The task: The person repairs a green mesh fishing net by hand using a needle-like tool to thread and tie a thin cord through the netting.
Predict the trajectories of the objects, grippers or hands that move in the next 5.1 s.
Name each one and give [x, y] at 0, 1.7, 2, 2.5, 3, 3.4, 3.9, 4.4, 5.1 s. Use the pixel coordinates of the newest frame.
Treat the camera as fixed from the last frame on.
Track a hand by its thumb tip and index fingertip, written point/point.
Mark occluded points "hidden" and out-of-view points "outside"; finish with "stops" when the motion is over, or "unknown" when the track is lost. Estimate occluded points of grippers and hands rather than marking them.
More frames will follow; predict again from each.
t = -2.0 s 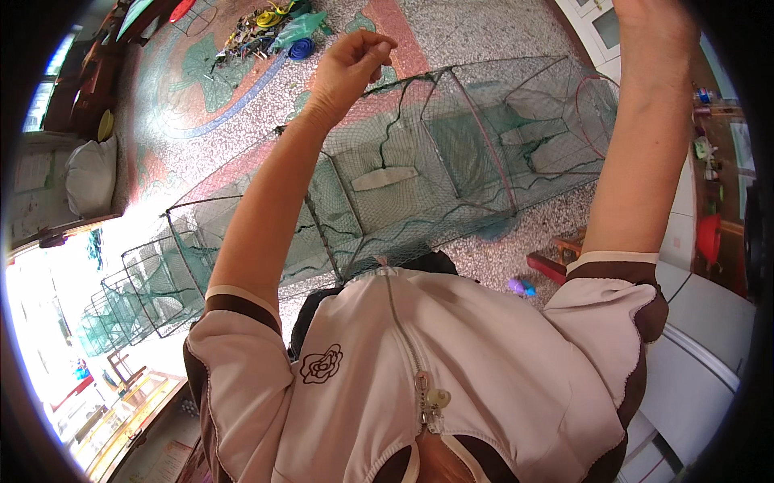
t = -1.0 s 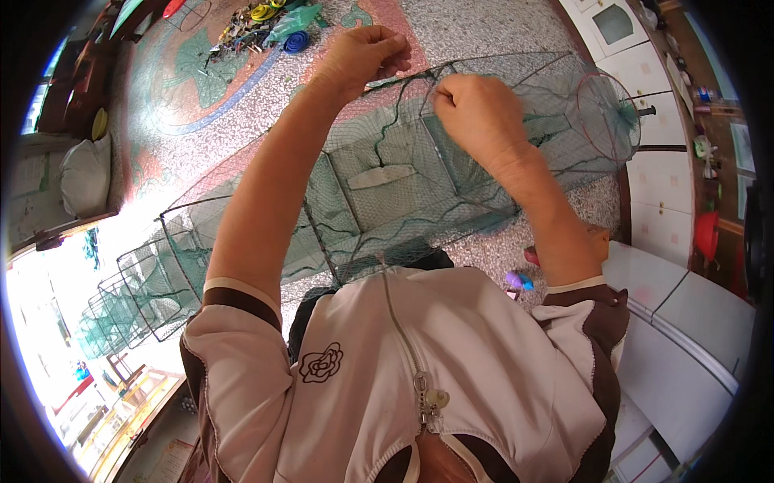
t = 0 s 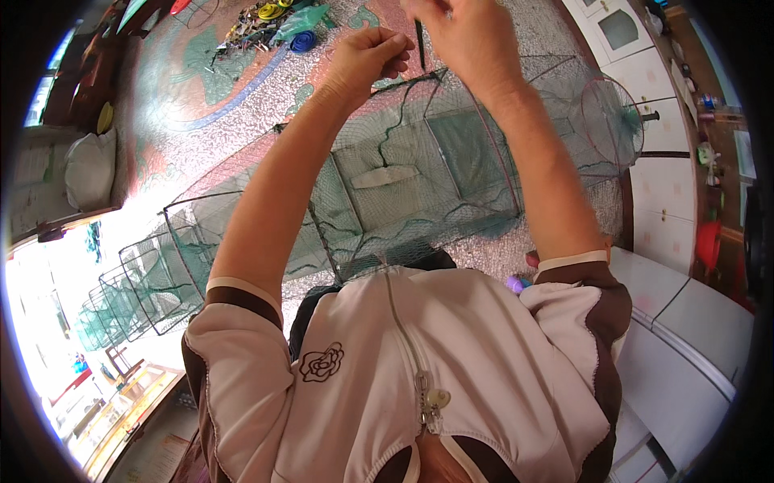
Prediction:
dark green netting needle: [420, 43] [418, 81] [439, 58] [478, 19] [570, 15] [523, 53] [465, 99] [423, 82] [489, 16]
left hand: [401, 37]/[409, 45] [431, 57]/[433, 63] [425, 35]/[430, 45] [422, 40]/[426, 46] [455, 63]/[461, 58] [421, 35]/[426, 45] [428, 39]/[432, 48] [435, 50]/[436, 57] [429, 43]/[429, 48]
right hand: [409, 5]/[424, 11] [446, 87]/[454, 93] [441, 79]/[448, 81] outside outside [483, 45]/[487, 46] [462, 98]/[472, 102] [456, 88]/[457, 89] outside

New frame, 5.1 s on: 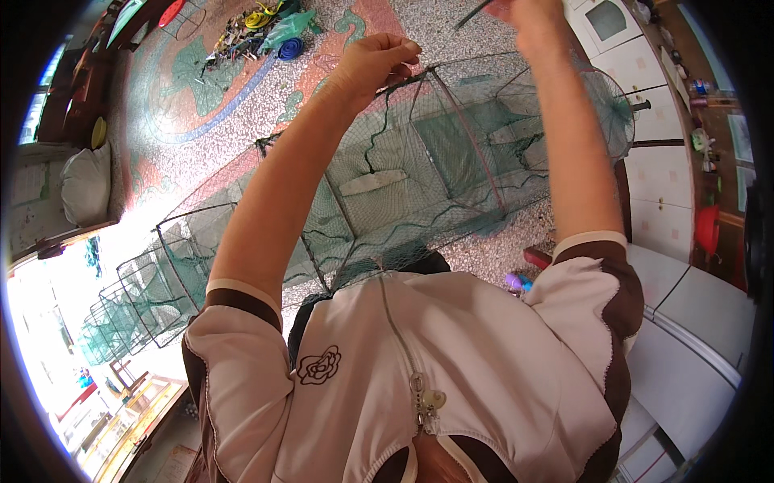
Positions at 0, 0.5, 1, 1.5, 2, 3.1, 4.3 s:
long green mesh fishing trap net: [374, 184] [378, 183] [377, 183] [377, 183] [376, 184] [379, 187] [415, 164]
dark green netting needle: [474, 13] [562, 22] [484, 66] [408, 88] [403, 91] hidden [481, 37]
left hand: [413, 44]/[414, 49] [446, 64]/[447, 64] [413, 48]/[419, 56] [412, 60]/[415, 65] [412, 66]/[416, 67] [427, 64]/[424, 70] [437, 90]/[433, 91]
right hand: outside outside [478, 62]/[473, 59] [457, 75]/[460, 72] [414, 66]/[432, 66] [552, 66]/[555, 75] [465, 55]/[460, 50]

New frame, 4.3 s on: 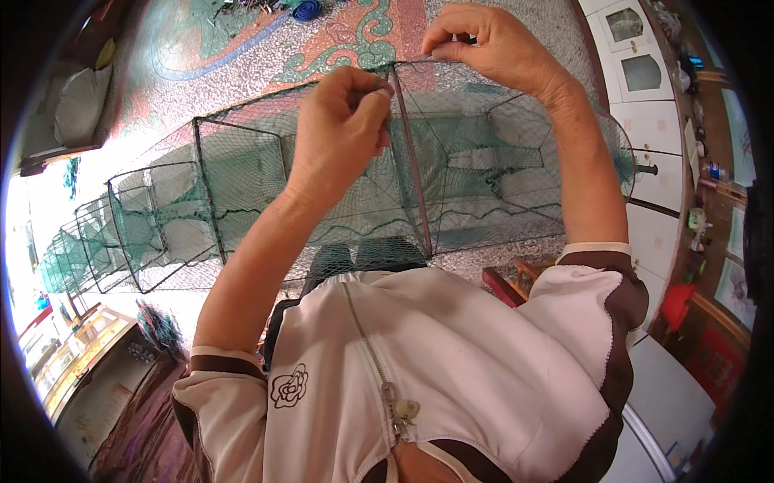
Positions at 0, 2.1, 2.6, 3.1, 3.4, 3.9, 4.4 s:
long green mesh fishing trap net: [339, 175] [313, 177] stops
dark green netting needle: [462, 40] hidden [467, 70] [462, 72] [404, 79] hidden hidden
left hand: [385, 93]/[383, 93] [407, 110]/[407, 64] [412, 113]/[385, 91] [413, 113]/[378, 87] [411, 109]/[377, 97] [414, 113]/[371, 86] [410, 113]/[412, 53]

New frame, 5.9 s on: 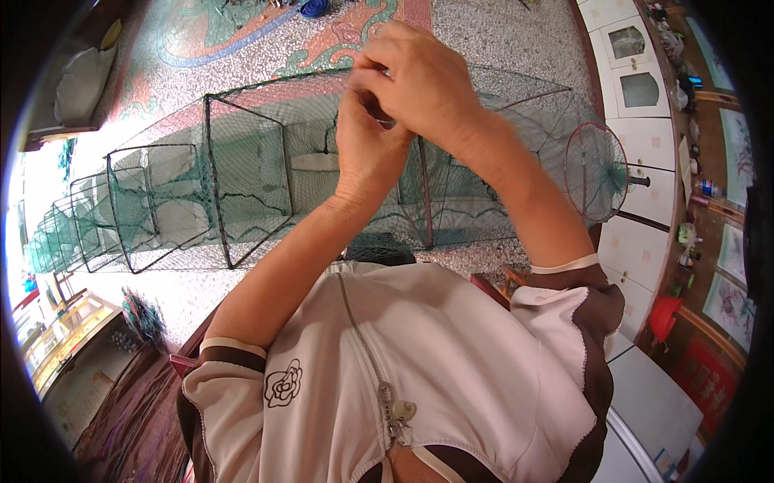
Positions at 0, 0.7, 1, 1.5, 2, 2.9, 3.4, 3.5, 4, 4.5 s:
dark green netting needle: hidden [643, 91] [511, 80] [465, 96] [481, 96] [520, 97] [470, 114] [466, 113] [488, 99] [550, 62]
left hand: [423, 105]/[387, 93] [415, 112]/[421, 83] [420, 120]/[411, 107] [417, 123]/[386, 108] [420, 120]/[386, 97] [422, 140]/[405, 123] [420, 137]/[387, 117] [423, 135]/[394, 124] [426, 133]/[389, 110] [430, 138]/[429, 91]

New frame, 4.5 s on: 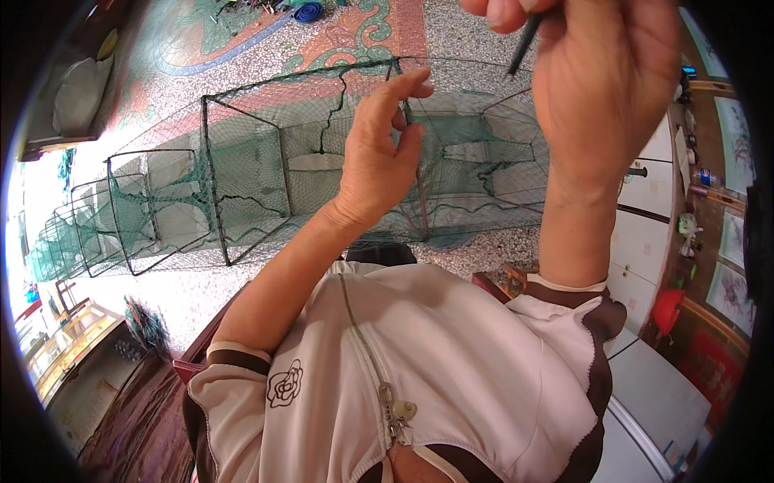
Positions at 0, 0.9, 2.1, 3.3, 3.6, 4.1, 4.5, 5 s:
dark green netting needle: [526, 40] [459, 117] hidden [407, 128] [479, 136] [726, 233] [505, 138] [458, 138]
left hand: [424, 133]/[421, 85] [419, 155]/[386, 131] [405, 135]/[412, 130] [420, 164]/[389, 138] [418, 163]/[382, 131] [427, 165]/[425, 118] [410, 179]/[402, 162] [426, 181]/[392, 147]
right hand: outside [431, 110]/[432, 103] [563, 130]/[557, 131] [389, 121]/[393, 116] [353, 55]/[357, 45] [717, 149]/[692, 111] [481, 131]/[480, 126] [426, 134]/[432, 125]

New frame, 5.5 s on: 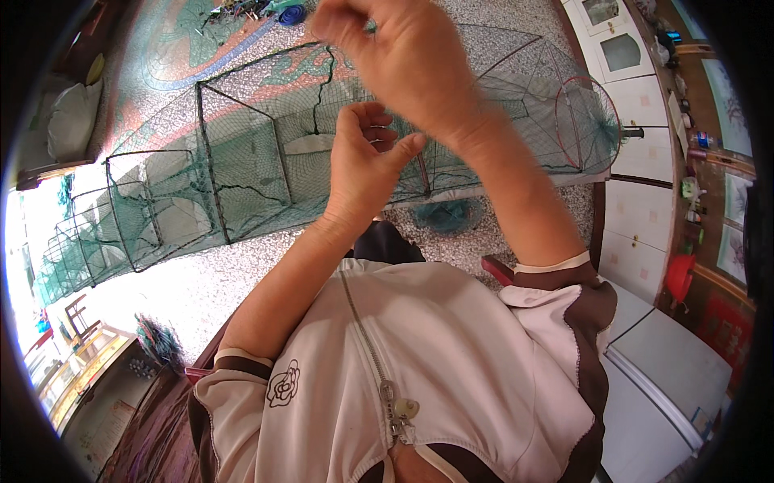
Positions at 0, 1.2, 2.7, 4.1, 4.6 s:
long green mesh fishing trap net: [310, 146] [309, 144] [313, 160] [302, 160] [306, 164]
dark green netting needle: [369, 27] [467, 105] [539, 72] hidden hidden
left hand: [422, 140]/[382, 110] [420, 142]/[391, 131] [393, 142]/[397, 136] [413, 155]/[379, 110] [413, 158]/[415, 141]
right hand: [326, 39]/[335, 31] [457, 102]/[461, 99] [489, 68]/[495, 57] [357, 92]/[357, 77] [565, 40]/[544, 35]

